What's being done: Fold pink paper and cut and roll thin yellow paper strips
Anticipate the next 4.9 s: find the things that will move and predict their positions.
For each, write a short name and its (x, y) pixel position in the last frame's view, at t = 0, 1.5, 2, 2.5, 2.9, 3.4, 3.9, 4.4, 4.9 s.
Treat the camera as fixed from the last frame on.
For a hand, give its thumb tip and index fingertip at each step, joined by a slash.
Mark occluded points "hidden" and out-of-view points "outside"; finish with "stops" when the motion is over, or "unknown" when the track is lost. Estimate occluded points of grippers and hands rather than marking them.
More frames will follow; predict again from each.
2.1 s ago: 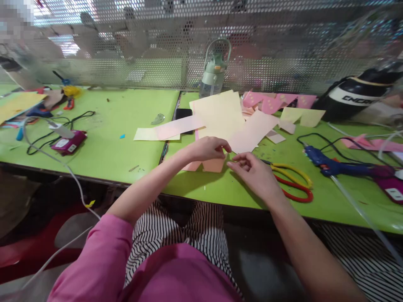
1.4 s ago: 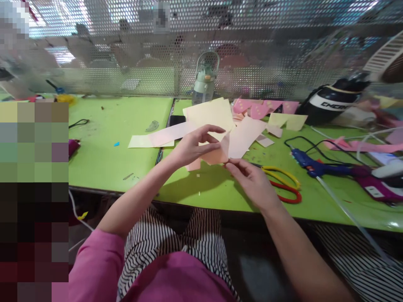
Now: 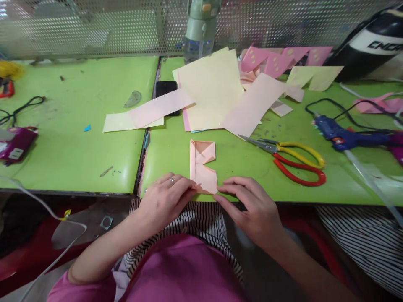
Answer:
folded pink paper glasses: (202, 166) (202, 161) (202, 161) (202, 161) (202, 160) (201, 161) (202, 161) (202, 171) (206, 140)
left hand: (196, 188)/(193, 188) (195, 179)/(200, 171) (201, 182)/(202, 169) (194, 188)/(198, 181) (198, 188)/(198, 181) (195, 185)/(197, 181) (194, 186)/(196, 181) (191, 201)/(191, 172) (182, 137)/(191, 116)
right hand: (219, 193)/(219, 189) (222, 189)/(219, 184) (223, 189)/(218, 183) (223, 189)/(217, 184) (223, 191)/(218, 184) (217, 195)/(210, 180) (215, 206)/(215, 186) (203, 204)/(202, 190) (235, 144)/(231, 141)

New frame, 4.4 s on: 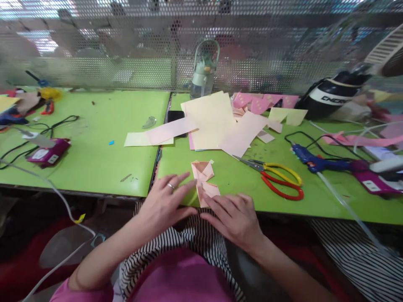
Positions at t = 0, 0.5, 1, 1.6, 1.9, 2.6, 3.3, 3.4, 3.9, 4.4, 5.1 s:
folded pink paper glasses: (204, 182) (207, 157) (202, 159) (203, 159) (203, 158) (203, 171) (202, 176) (201, 177) (197, 178) (198, 175) (202, 171)
left hand: (194, 207)/(195, 182) (189, 154)/(196, 139) (186, 151)/(189, 148) (182, 152)/(177, 154) (185, 159)/(180, 162) (172, 174)/(182, 165) (181, 182)/(179, 179) (184, 182)/(181, 175) (176, 160)/(178, 153) (194, 200)/(193, 194) (201, 175)/(197, 144)
right hand: (204, 211)/(203, 198) (229, 162)/(226, 160) (223, 159)/(222, 153) (238, 157)/(236, 151) (223, 156)/(221, 151) (228, 175)/(225, 172) (227, 186)/(223, 187) (227, 187)/(221, 185) (214, 196)/(207, 191) (213, 180)/(209, 172) (207, 190)/(206, 174)

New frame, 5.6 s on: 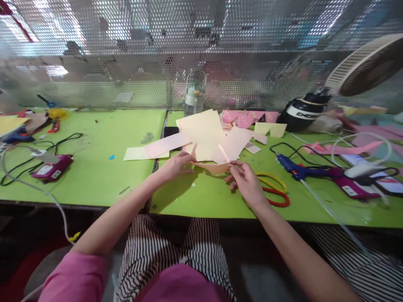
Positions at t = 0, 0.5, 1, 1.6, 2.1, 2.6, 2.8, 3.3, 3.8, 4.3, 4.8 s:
folded pink paper glasses: (212, 166) (207, 149) (202, 146) (202, 145) stops
red and yellow handled scissors: (268, 187) (268, 187) (268, 187) (268, 187) (254, 183) (259, 185) stops
pale pink paper strip: (168, 144) (168, 144) (168, 144) (168, 144) (168, 144) (168, 144) (168, 144) (168, 144) (168, 144) (168, 144) (165, 135)
left hand: (191, 169)/(195, 163) (192, 143)/(193, 144) (186, 142)/(190, 137) (182, 141)/(186, 133) (175, 157)/(173, 157) (178, 188)/(179, 188) (175, 181)/(172, 188) (175, 168)/(174, 174) (145, 150)/(150, 153) (131, 150)/(126, 148) (138, 159)/(134, 157)
right hand: (229, 166)/(227, 165) (223, 146)/(222, 144) (213, 144)/(214, 142) (214, 143)/(216, 141) (253, 176)/(251, 175) (262, 178)/(256, 174) (247, 173)/(243, 172) (238, 166)/(236, 169) (210, 162)/(209, 164) (184, 163)/(185, 165) (187, 161)/(187, 161)

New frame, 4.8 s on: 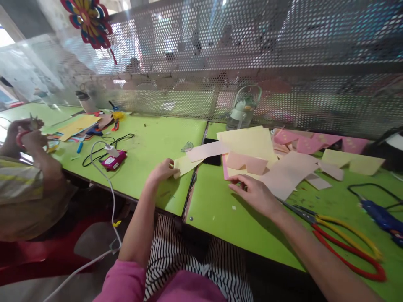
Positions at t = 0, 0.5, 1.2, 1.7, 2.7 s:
pale yellow paper strip: (186, 164) (227, 195) (236, 209) (238, 209) (238, 214)
left hand: (178, 169)/(174, 165) (221, 197)/(219, 204) (229, 238)/(229, 237) (230, 237)/(230, 237) (233, 248)/(234, 239)
right hand: (230, 182)/(228, 182) (237, 215)/(225, 206) (251, 243)/(245, 237) (250, 244)/(249, 243) (258, 259)/(255, 240)

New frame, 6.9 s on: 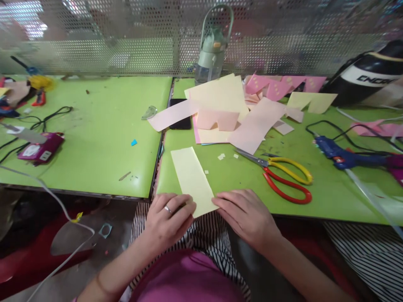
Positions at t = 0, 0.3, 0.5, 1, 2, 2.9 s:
pale yellow paper strip: (193, 180) (195, 172) (198, 171) (201, 169) (200, 169) (203, 172)
left hand: (190, 211)/(196, 204) (193, 207)/(198, 203) (192, 202)/(196, 201) (194, 192)/(191, 198) (195, 215)/(206, 201) (191, 217)/(196, 201)
right hand: (220, 203)/(214, 201) (218, 200)/(212, 193) (216, 200)/(212, 197) (216, 194)/(219, 200) (216, 202)/(211, 198) (217, 211)/(219, 200)

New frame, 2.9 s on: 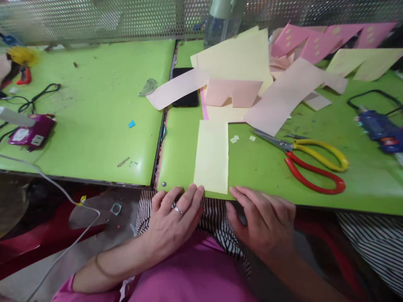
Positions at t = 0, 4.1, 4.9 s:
pale yellow paper strip: (212, 157) (220, 172) (221, 177)
left hand: (197, 205)/(203, 189) (206, 207)/(210, 224) (198, 201)/(202, 219)

